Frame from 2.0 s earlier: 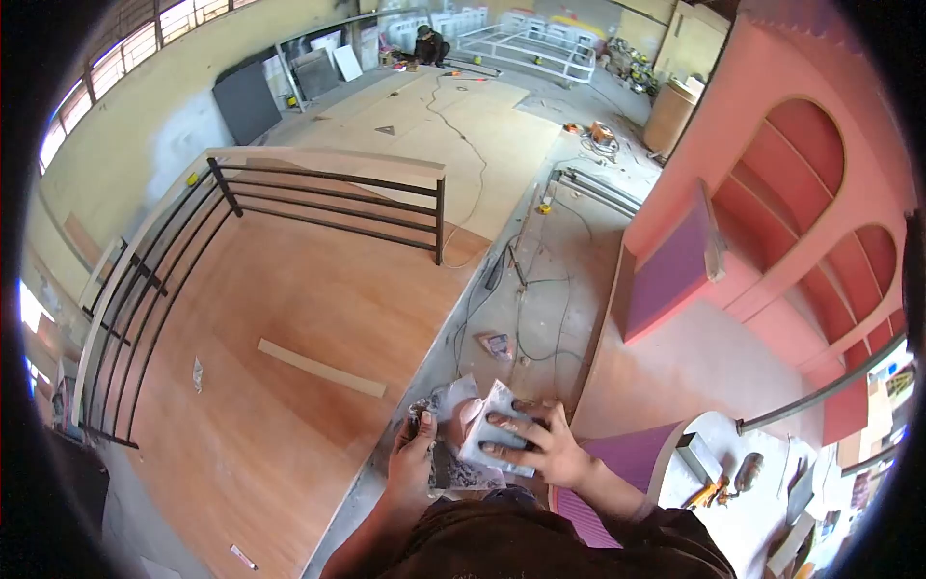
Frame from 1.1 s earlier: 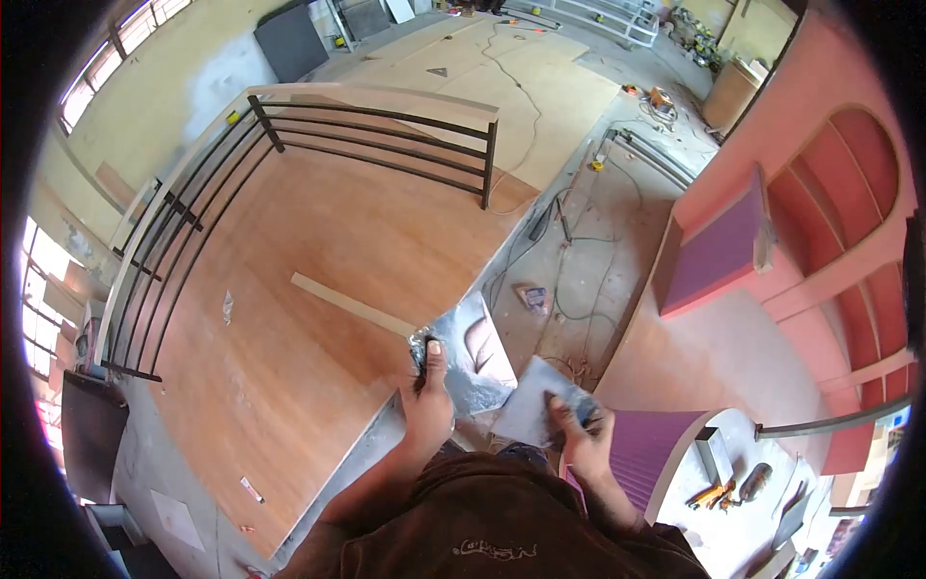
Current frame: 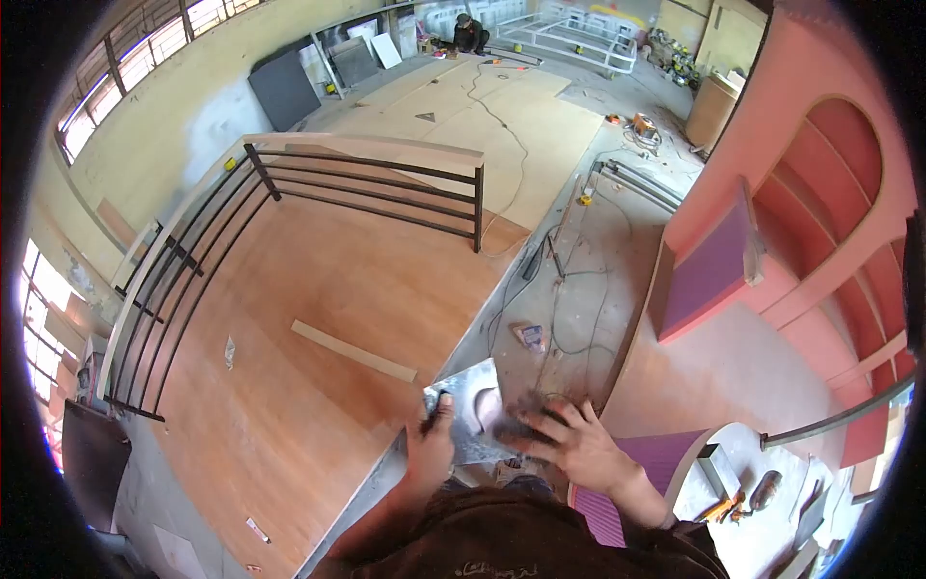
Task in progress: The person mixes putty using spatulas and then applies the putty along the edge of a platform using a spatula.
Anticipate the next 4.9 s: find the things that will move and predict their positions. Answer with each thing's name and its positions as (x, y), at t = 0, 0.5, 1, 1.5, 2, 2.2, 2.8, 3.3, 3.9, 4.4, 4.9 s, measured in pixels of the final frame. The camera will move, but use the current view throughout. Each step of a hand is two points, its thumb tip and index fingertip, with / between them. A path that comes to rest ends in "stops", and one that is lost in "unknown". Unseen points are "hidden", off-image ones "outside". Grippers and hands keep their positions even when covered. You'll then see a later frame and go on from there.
wide putty-covered metal spatula: (469, 411) (476, 433) (502, 413) (527, 404) (510, 361) (517, 337) (424, 263) (450, 267) (486, 296) (467, 314) (481, 297)
smaller metal spatula with dark grip: (521, 424) (541, 427) (594, 389) (605, 387) (560, 365) (551, 343) (533, 300) (534, 267) (519, 239) (567, 225) (541, 264)
long white electrical cord: (509, 204) (509, 204) (509, 204) (509, 204) (509, 204) (509, 204) (509, 204) (509, 204) (513, 244) (558, 223) (543, 239)
left hand: (447, 397)/(454, 399) (454, 401)/(476, 395) (475, 396)/(481, 395) (502, 372)/(519, 367) (498, 334)/(512, 333) (492, 306)/(501, 309) (409, 249)/(421, 251) (434, 255)/(443, 261) (477, 291)/(486, 292) (459, 304)/(465, 307) (473, 288)/(481, 287)
right hand: (554, 453)/(513, 441) (545, 455)/(527, 439) (610, 393)/(606, 375) (625, 363)/(608, 374) (556, 344)/(549, 356) (538, 305)/(529, 321) (542, 285)/(545, 298) (540, 259)/(534, 261) (525, 235)/(521, 237) (569, 220)/(566, 218) (549, 259)/(545, 260)

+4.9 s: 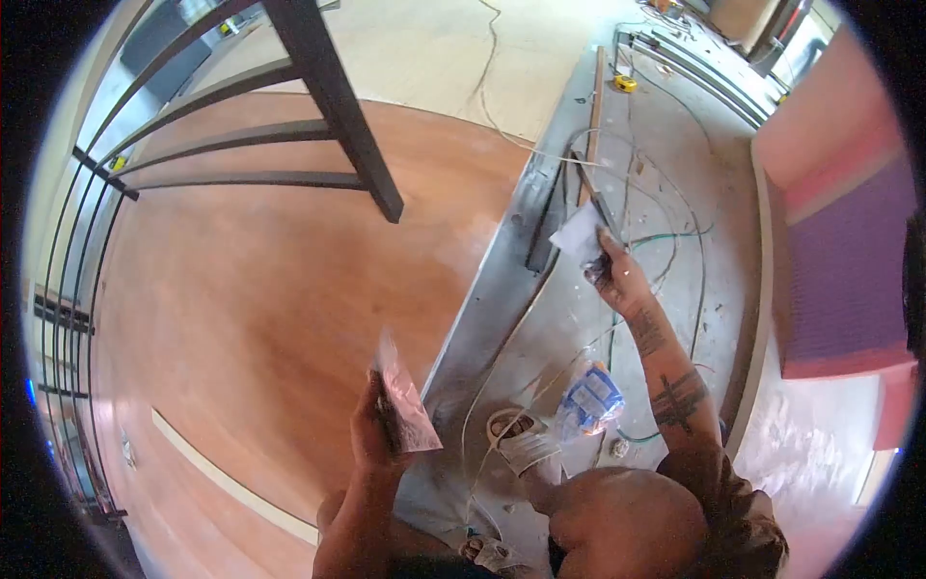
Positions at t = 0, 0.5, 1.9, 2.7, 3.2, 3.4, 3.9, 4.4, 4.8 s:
wide putty-covered metal spatula: (402, 402) (435, 406) (477, 309) (393, 371) (411, 361) (416, 361) (413, 355) (425, 354) (427, 311)
smaller metal spatula with dark grip: (582, 237) (554, 156) (515, 309) (554, 165) (543, 152) (550, 152) (525, 177) (494, 227) (474, 277)
long white electrical cord: (596, 164) (611, 144) stops
left hand: (369, 380)/(398, 364) (403, 366)/(422, 356) (479, 325)/(488, 290) (372, 381)/(381, 385) (386, 367)/(396, 374) (389, 366)/(400, 368) (382, 359)/(397, 370) (393, 333)/(417, 331) (402, 291)/(418, 288)
right hand: (605, 222)/(591, 223) (573, 149)/(562, 148) (537, 286)/(515, 292) (559, 159)/(554, 159) (542, 146)/(546, 146) (553, 148)/(554, 144) (528, 180)/(528, 164) (499, 236)/(493, 212) (495, 302)/(474, 289)

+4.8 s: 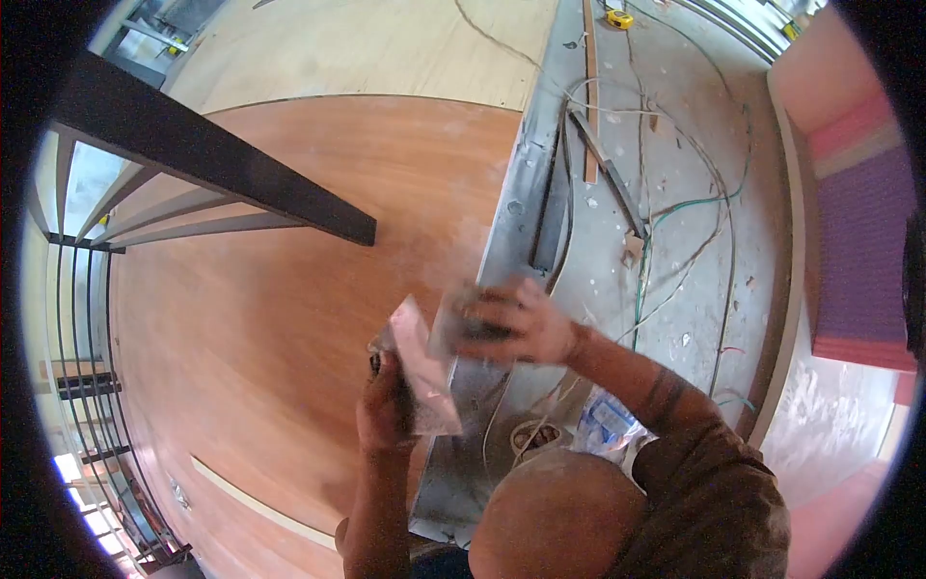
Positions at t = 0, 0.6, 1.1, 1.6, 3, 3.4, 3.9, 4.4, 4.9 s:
wide putty-covered metal spatula: (417, 371) (396, 414) (402, 428) (445, 415) (409, 404) (442, 401) (409, 395) (399, 395) (450, 356)
smaller metal spatula with dark grip: (466, 321) (538, 128) (529, 176) (512, 285) (511, 259) (490, 374) (548, 193) (534, 130) (490, 286)
left hand: (383, 356)/(404, 341) (361, 395)/(381, 379) (366, 405)/(384, 394) (451, 405)/(445, 371) (370, 395)/(389, 373) (426, 411)/(429, 381) (401, 415)/(408, 385) (390, 412)/(382, 386) (406, 330)/(437, 315)
right hand: (495, 343)/(467, 342) (542, 129)/(543, 127) (534, 178)/(531, 186) (520, 298)/(509, 280) (515, 263)/(513, 249) (509, 369)/(495, 361) (565, 187)/(555, 188) (533, 129)/(537, 126) (523, 307)/(499, 287)

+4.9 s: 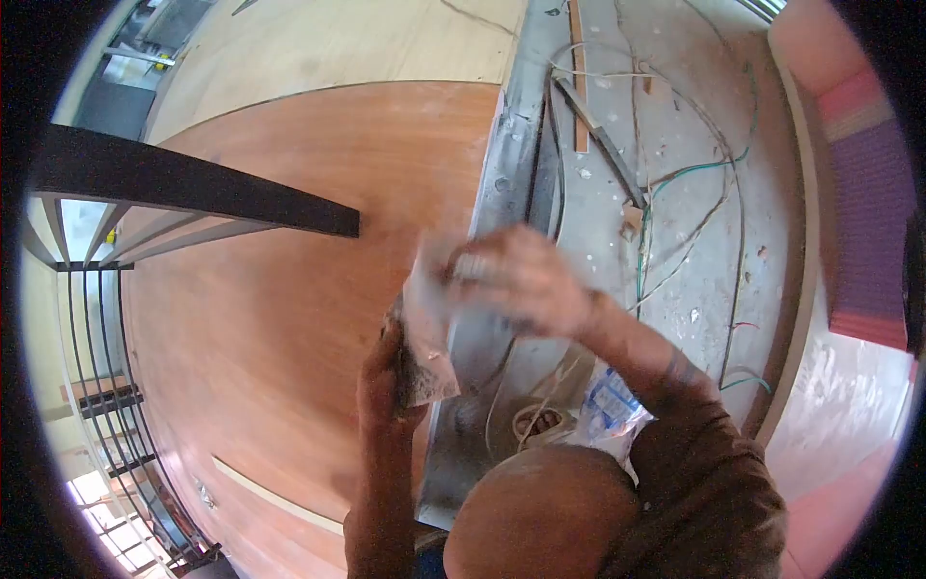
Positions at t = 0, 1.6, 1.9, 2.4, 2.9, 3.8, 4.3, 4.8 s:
wide putty-covered metal spatula: (425, 347) (435, 351) (401, 353) (389, 386) (396, 384) (411, 406) (400, 413) (402, 408)
smaller metal spatula with dark grip: (449, 275) (468, 279) (481, 250) (512, 113) (492, 269) (511, 172) (500, 223) (496, 263)
left hand: (378, 323)/(410, 306) (397, 336)/(427, 315) (356, 331)/(386, 313) (347, 370)/(372, 358) (349, 380)/(370, 355) (405, 429)/(405, 402) (389, 433)/(387, 406) (386, 429)/(385, 402)
right hand: (489, 296)/(457, 276) (498, 305)/(472, 280) (514, 268)/(484, 242) (514, 119)/(521, 106) (502, 275)/(498, 264) (513, 175)/(513, 165) (500, 238)/(495, 214) (497, 265)/(492, 241)

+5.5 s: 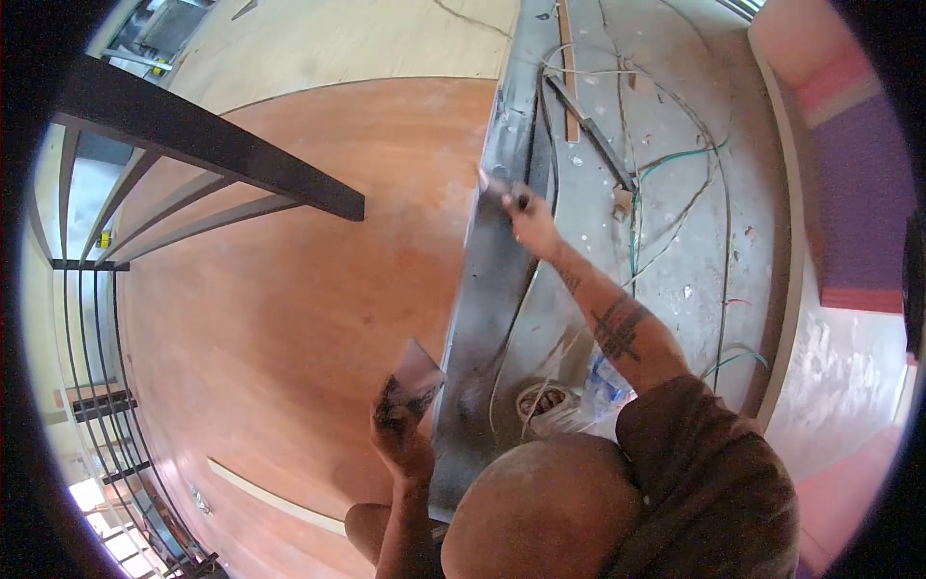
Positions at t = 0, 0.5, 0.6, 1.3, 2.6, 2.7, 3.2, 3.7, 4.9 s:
wide putty-covered metal spatula: (412, 382) (455, 365) (454, 371) (436, 329) (408, 359) (408, 359) (440, 350) (401, 387) (406, 411)
smaller metal spatula with dark grip: (499, 190) (485, 317) (468, 340) (497, 294) (514, 128) (522, 125) (475, 335) (468, 273) (469, 287)
left hand: (394, 401)/(393, 379) (422, 349)/(445, 331) (425, 345)/(450, 326) (421, 358)/(438, 322) (393, 377)/(385, 357) (389, 372)/(382, 355) (405, 334)/(430, 322) (361, 374)/(381, 354) (369, 398)/(385, 380)
right hand: (503, 194)/(506, 199) (505, 329)/(474, 306) (506, 360)/(462, 354) (512, 304)/(507, 285) (529, 116)/(517, 119) (539, 112)/(526, 113) (504, 362)/(465, 358) (474, 271)/(475, 262) (473, 276)/(476, 274)

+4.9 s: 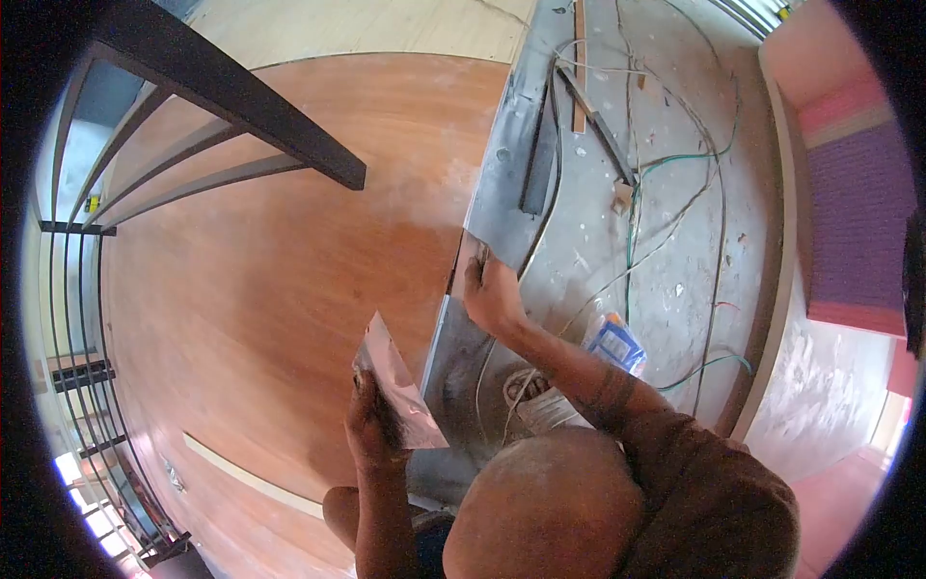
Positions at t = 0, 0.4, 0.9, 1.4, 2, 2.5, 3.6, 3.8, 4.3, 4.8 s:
wide putty-covered metal spatula: (396, 386) (390, 395) (393, 397) (399, 391) (398, 389) (403, 389) (463, 319) (376, 318) (382, 337) (384, 329)
smaller metal spatula with dark grip: (467, 263) (484, 251) (468, 259) (467, 263) (467, 260) (468, 256) (508, 229) (537, 154) (508, 116) (525, 97)
left hand: (359, 371)/(376, 353) (349, 381)/(372, 357) (358, 381)/(375, 363) (364, 377)/(380, 359) (363, 376)/(378, 360) (363, 375)/(385, 356) (428, 340)/(443, 305) (361, 340)/(353, 319) (338, 348)/(348, 333) (337, 342)/(346, 329)
right hand: (473, 252)/(475, 251) (489, 248)/(492, 252) (472, 249)/(478, 256) (468, 258)/(473, 254) (469, 261)/(476, 234) (469, 249)/(473, 237) (543, 215)/(526, 214) (557, 150)/(541, 152) (511, 118)/(511, 111) (534, 99)/(530, 99)

